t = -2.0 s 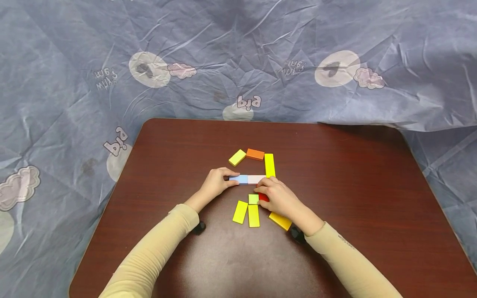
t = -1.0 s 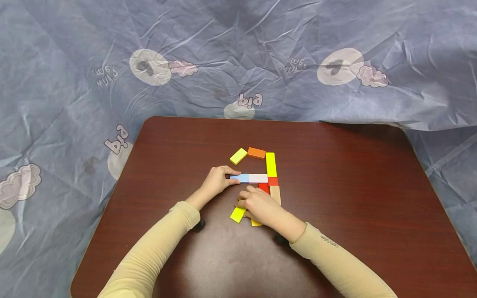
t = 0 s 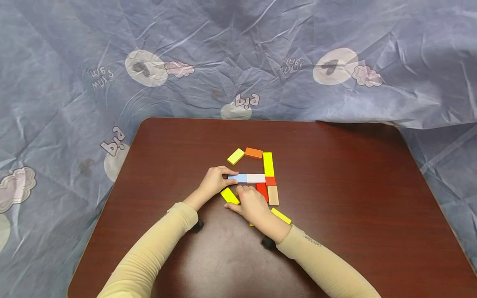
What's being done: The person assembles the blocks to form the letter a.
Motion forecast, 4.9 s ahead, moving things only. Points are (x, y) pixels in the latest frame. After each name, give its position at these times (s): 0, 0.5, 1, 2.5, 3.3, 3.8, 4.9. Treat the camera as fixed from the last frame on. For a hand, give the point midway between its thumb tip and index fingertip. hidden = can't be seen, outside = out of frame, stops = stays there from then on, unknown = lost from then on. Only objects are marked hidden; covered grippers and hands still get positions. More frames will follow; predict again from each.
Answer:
flat yellow rectangular block: (252, 224) (251, 214) (250, 214) (240, 218) stops
red rectangular block: (262, 192) (262, 192) (262, 192) (262, 192) (261, 203) (258, 208) (248, 217)
right hand: (239, 202) (259, 214) (257, 219) (265, 194) (263, 204) (261, 208) (259, 207)

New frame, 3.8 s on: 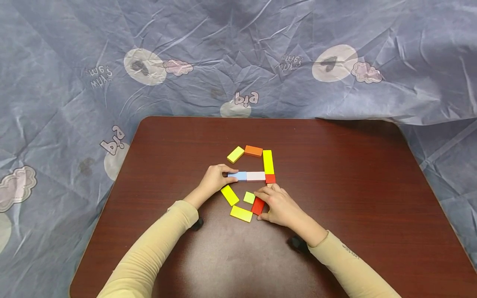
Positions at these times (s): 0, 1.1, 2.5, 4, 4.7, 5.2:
red rectangular block: (258, 205) (249, 214) stops
light green square block: (249, 197) (250, 197) (261, 201) stops
right hand: (260, 206) (259, 205) (266, 203) (283, 216) (284, 214) (268, 203)

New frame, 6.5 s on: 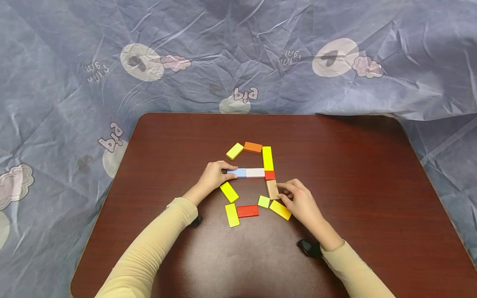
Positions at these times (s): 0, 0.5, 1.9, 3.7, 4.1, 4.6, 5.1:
left hand: (243, 172) (242, 172) (243, 171) (235, 196) (234, 195) (234, 194) (233, 199)
right hand: (283, 192) (282, 194) (271, 189) unknown

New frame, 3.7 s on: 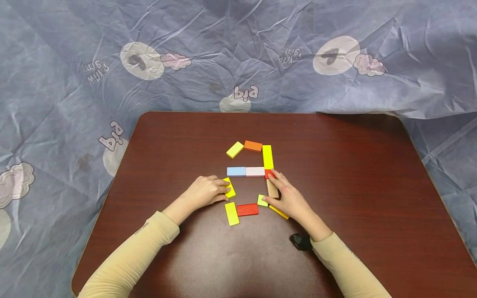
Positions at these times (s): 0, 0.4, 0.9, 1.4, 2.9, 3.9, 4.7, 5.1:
left hand: (235, 195) (233, 194) (234, 193) (233, 198) (250, 214) (250, 205) (232, 187) (231, 187)

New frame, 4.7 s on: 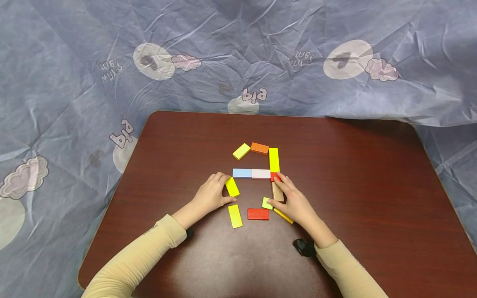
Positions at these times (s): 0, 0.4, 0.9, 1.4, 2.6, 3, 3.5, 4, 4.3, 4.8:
flat yellow rectangular block: (235, 216) (235, 216) (235, 216) (235, 216) (239, 212) (239, 209) stops
left hand: (238, 189) (236, 188) (235, 187) (235, 187) (242, 211) (243, 208) (244, 206) (243, 202) (231, 183) (231, 185)

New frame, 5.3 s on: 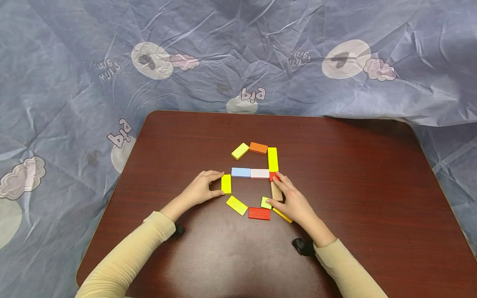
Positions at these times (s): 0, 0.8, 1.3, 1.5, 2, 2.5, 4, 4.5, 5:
left hand: (229, 183) (230, 182) (230, 182) (237, 189) (244, 207) (242, 203) (261, 214) (257, 212) (257, 212)

